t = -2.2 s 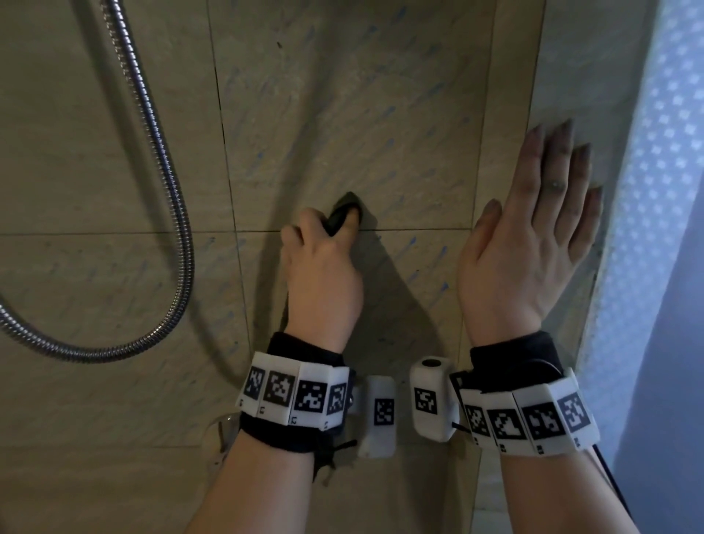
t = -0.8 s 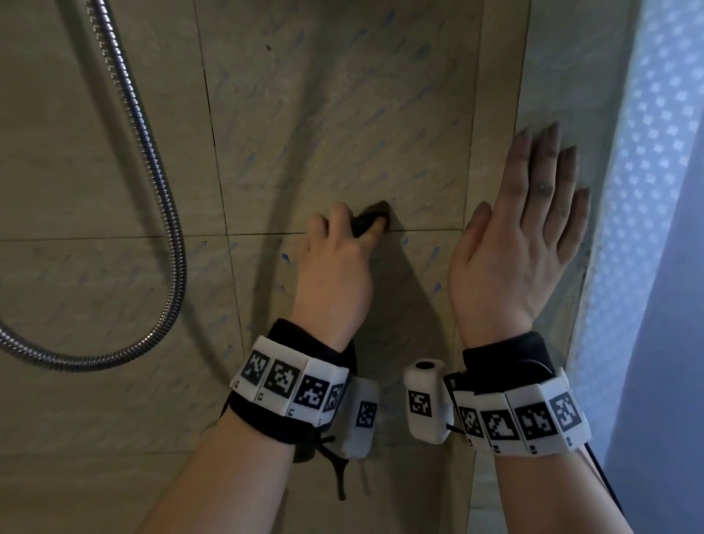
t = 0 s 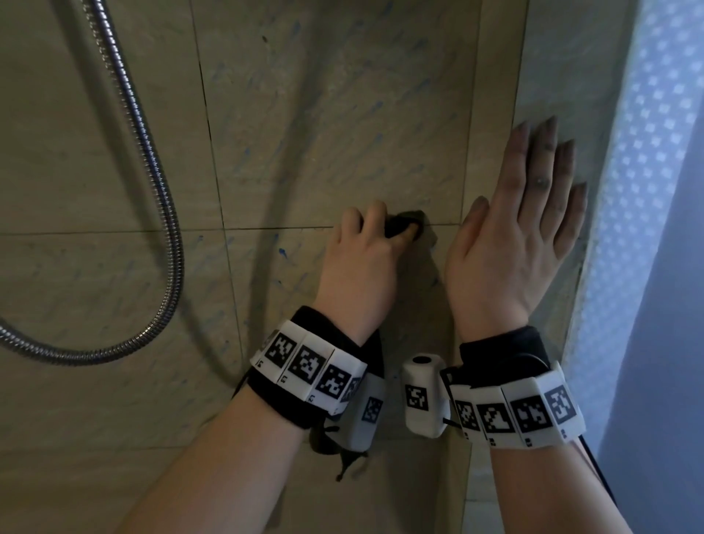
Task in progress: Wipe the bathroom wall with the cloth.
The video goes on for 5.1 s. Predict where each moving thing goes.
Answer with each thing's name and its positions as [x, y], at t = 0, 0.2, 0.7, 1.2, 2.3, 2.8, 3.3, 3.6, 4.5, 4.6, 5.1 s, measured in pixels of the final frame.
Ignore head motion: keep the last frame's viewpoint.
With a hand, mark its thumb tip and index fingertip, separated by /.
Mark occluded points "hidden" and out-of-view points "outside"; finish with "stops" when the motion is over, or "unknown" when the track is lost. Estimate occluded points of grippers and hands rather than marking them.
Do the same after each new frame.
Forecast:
dark green cloth: [400, 226] [390, 212] [413, 215] [432, 183] [381, 169] [398, 172] [335, 179] [377, 177] [421, 153] [432, 151] [291, 371]
left hand: [388, 252]/[405, 225] [379, 243]/[395, 213] [401, 245]/[418, 214] [417, 217]/[437, 187] [379, 213]/[374, 204] [404, 211]/[398, 222] [333, 218]/[327, 207] [366, 223]/[360, 211] [422, 210]/[413, 195] [426, 210]/[417, 202] [279, 210]/[275, 198]

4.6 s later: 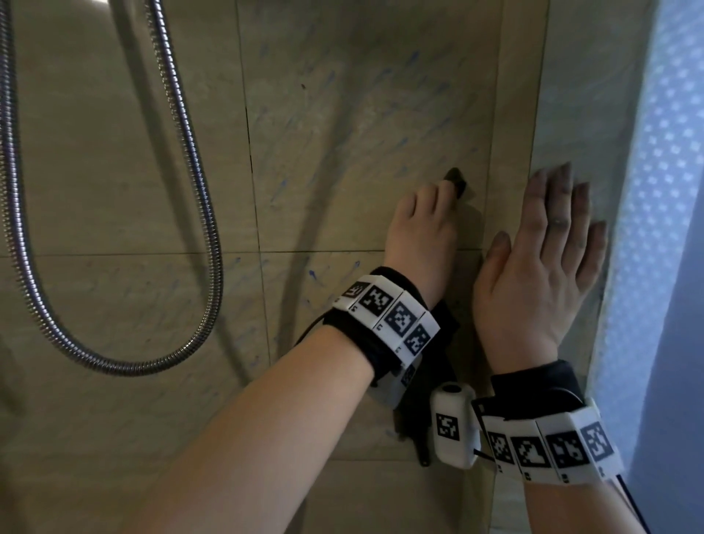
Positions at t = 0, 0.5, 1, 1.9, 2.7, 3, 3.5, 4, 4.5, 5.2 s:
dark green cloth: [453, 182] [318, 388] [263, 266] [231, 275] [316, 301] [337, 354] [329, 371] [391, 319] [374, 294] [285, 183]
left hand: [448, 236]/[438, 228] [311, 236]/[306, 224] [309, 220]/[305, 213] [287, 227]/[273, 197] [338, 166]/[365, 205] [348, 165]/[378, 207] [291, 159]/[336, 218] [360, 261]/[368, 256] [237, 155]/[193, 101] [216, 125]/[181, 74]
right hand: [512, 236]/[559, 179] [513, 235]/[561, 177] [511, 235]/[558, 177] [511, 236]/[558, 176] [327, 269]/[342, 230] [334, 270]/[344, 255] [387, 254]/[369, 267] [392, 244]/[393, 195] [339, 226]/[383, 154] [297, 224]/[259, 162]

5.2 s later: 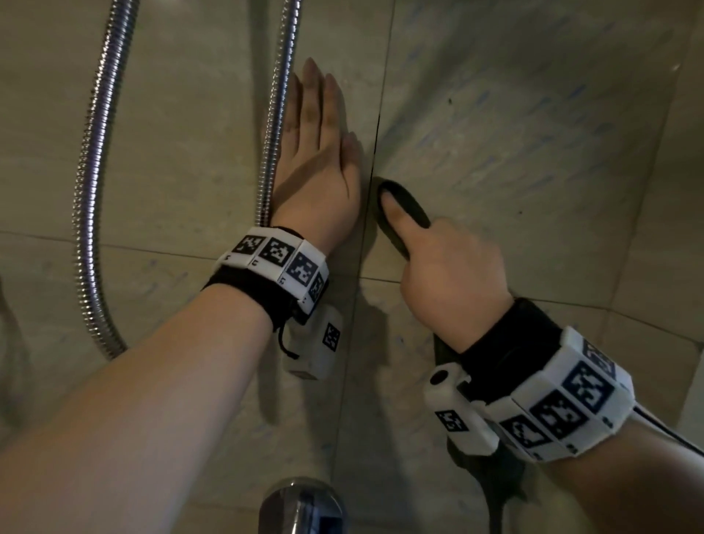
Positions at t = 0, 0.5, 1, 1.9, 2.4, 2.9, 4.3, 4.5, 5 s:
dark green cloth: [409, 205] [409, 196] [409, 195] [436, 203] [439, 209] [446, 444] [457, 434] [445, 458] [439, 443]
left hand: [346, 129]/[320, 66] [347, 137]/[324, 76] [348, 140]/[325, 81] [348, 141]/[325, 85] [347, 144]/[324, 86] [348, 144]/[325, 87] [348, 143]/[324, 87] [347, 142]/[323, 86] [340, 147]/[324, 81]
right hand: [413, 253]/[384, 177] [404, 256]/[393, 167] [403, 253]/[394, 164] [401, 265]/[435, 181] [391, 260]/[442, 185] [410, 242]/[475, 173] [436, 230]/[512, 168] [414, 247]/[491, 189] [394, 232]/[370, 150]

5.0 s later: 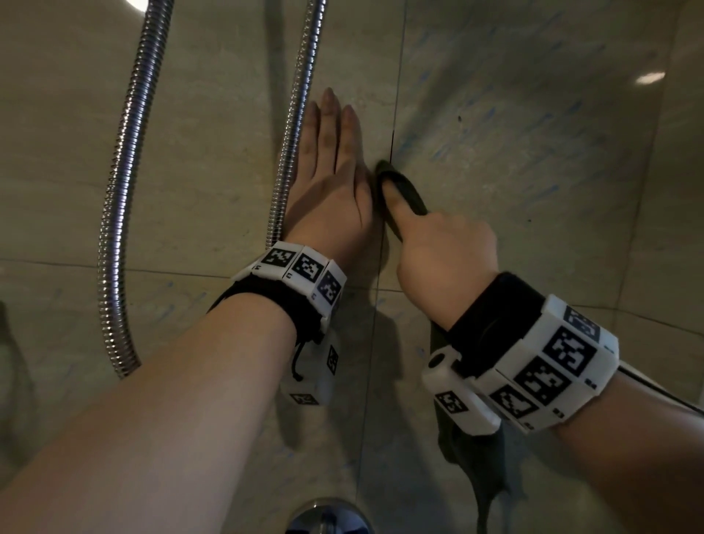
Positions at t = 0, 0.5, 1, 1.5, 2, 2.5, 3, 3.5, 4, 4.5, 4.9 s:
dark green cloth: [475, 449] [462, 445] [460, 417] [455, 413] [464, 432] [461, 435] [464, 432] [469, 419] [513, 477] [595, 474] [559, 461]
left hand: [357, 163]/[341, 100] [359, 160]/[341, 100] [358, 161]/[341, 101] [360, 162]/[341, 101] [361, 161]/[342, 101] [360, 162]/[339, 101] [361, 162]/[341, 99] [361, 163]/[341, 101] [361, 162]/[337, 102] [441, 169]/[402, 116] [433, 171]/[400, 115]
right hand: [413, 243]/[386, 165] [405, 241]/[405, 161] [416, 205]/[435, 125] [409, 201]/[421, 122] [418, 227]/[437, 142] [410, 226]/[442, 148] [420, 237]/[463, 181] [431, 225]/[481, 149] [447, 259]/[497, 197] [496, 268]/[503, 185] [463, 264]/[498, 177]

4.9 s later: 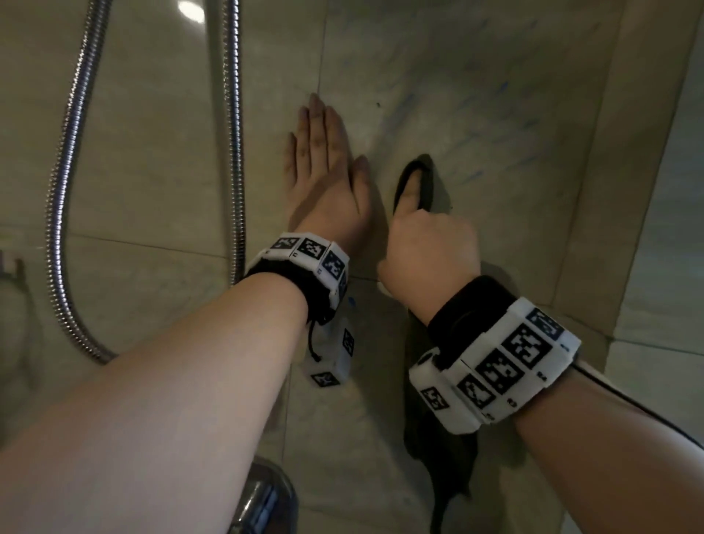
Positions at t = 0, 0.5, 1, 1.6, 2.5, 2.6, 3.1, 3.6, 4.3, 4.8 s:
dark green cloth: [443, 449] [454, 472] [459, 451] [461, 448] [479, 444] [476, 456] [489, 425] [451, 451] [459, 458] [497, 464]
right hand: [383, 249]/[418, 163] [398, 260]/[455, 188] [425, 240]/[474, 165] [436, 237]/[485, 163] [450, 232]/[516, 176] [440, 240]/[504, 184] [476, 221]/[516, 189] [437, 236]/[496, 165] [443, 253]/[503, 202] [476, 263]/[505, 249]

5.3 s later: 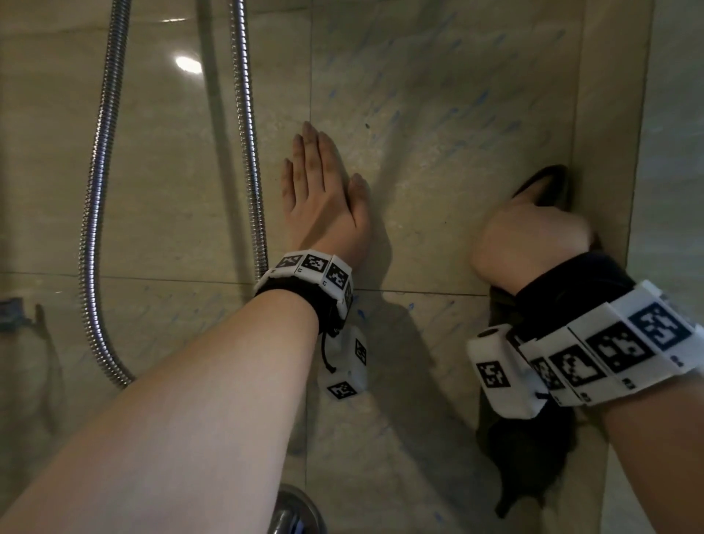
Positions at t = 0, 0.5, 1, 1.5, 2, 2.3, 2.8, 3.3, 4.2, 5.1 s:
dark green cloth: [528, 438] [508, 457] [488, 512] [497, 515] [522, 484] [504, 445] [498, 467] [517, 450] [533, 428] [532, 418]
right hand: [488, 243]/[552, 175] [485, 244]/[543, 194] [424, 310]/[409, 237] [415, 307]/[408, 235] [453, 277]/[448, 198] [451, 235]/[419, 168] [435, 254]/[436, 175] [439, 243]/[465, 170] [454, 233]/[481, 176] [463, 222]/[501, 167]

